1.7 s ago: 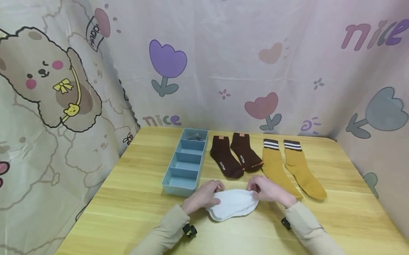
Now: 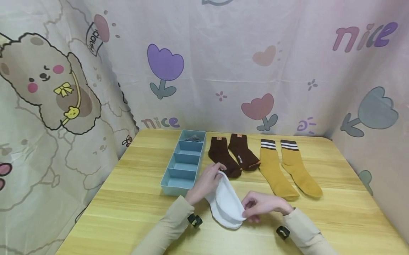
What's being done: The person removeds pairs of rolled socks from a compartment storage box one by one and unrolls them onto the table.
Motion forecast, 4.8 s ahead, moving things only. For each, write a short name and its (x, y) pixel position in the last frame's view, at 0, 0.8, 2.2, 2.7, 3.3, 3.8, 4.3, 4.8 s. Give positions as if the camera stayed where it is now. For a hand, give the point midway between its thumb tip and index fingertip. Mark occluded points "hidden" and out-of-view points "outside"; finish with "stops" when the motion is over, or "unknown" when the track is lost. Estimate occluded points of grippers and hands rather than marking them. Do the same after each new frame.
white ankle sock: (229, 198) (251, 197) stops
left hand: (220, 175) (237, 181) (225, 184) (173, 155) (164, 163) (165, 165) (164, 171) (164, 172)
right hand: (242, 222) (272, 218) (266, 214) (247, 180) (217, 159) (204, 152) (191, 144) (186, 140)

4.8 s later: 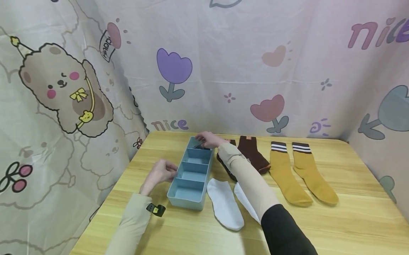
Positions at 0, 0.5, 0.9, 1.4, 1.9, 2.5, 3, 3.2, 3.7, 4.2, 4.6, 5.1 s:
gray ankle sock: (201, 145) (197, 143) (198, 143) (197, 140) (217, 145) (265, 185) (279, 196) (283, 193) (288, 188) (290, 192) (292, 200) (292, 201)
left hand: (172, 174) (171, 174) (171, 174) (171, 174) (171, 170) (192, 163) (269, 197) (275, 194) (274, 188) (275, 192) (277, 201) (278, 209)
right hand: (194, 142) (192, 146) (194, 147) (194, 140) (215, 143) (262, 183) (275, 195) (279, 192) (284, 186) (293, 189) (291, 195) (285, 191)

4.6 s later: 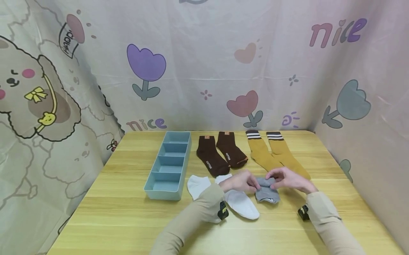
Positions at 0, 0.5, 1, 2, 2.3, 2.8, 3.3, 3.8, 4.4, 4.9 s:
left hand: (255, 192) (256, 199) (256, 199) (255, 199) (255, 199) (255, 199) (254, 199) (253, 193) (245, 179) (242, 177)
right hand: (267, 185) (261, 181) (258, 177) (257, 174) (256, 167) (256, 171) (253, 167) (273, 176) (283, 214) (280, 212)

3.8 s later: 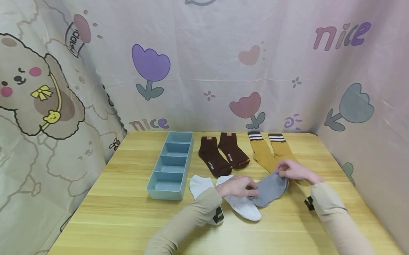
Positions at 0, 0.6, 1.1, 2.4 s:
gray ankle sock: (270, 189) (264, 197) (263, 196) hidden
left hand: (256, 195) (247, 180) (244, 178) unknown
right hand: (275, 177) (285, 216) (282, 214) unknown

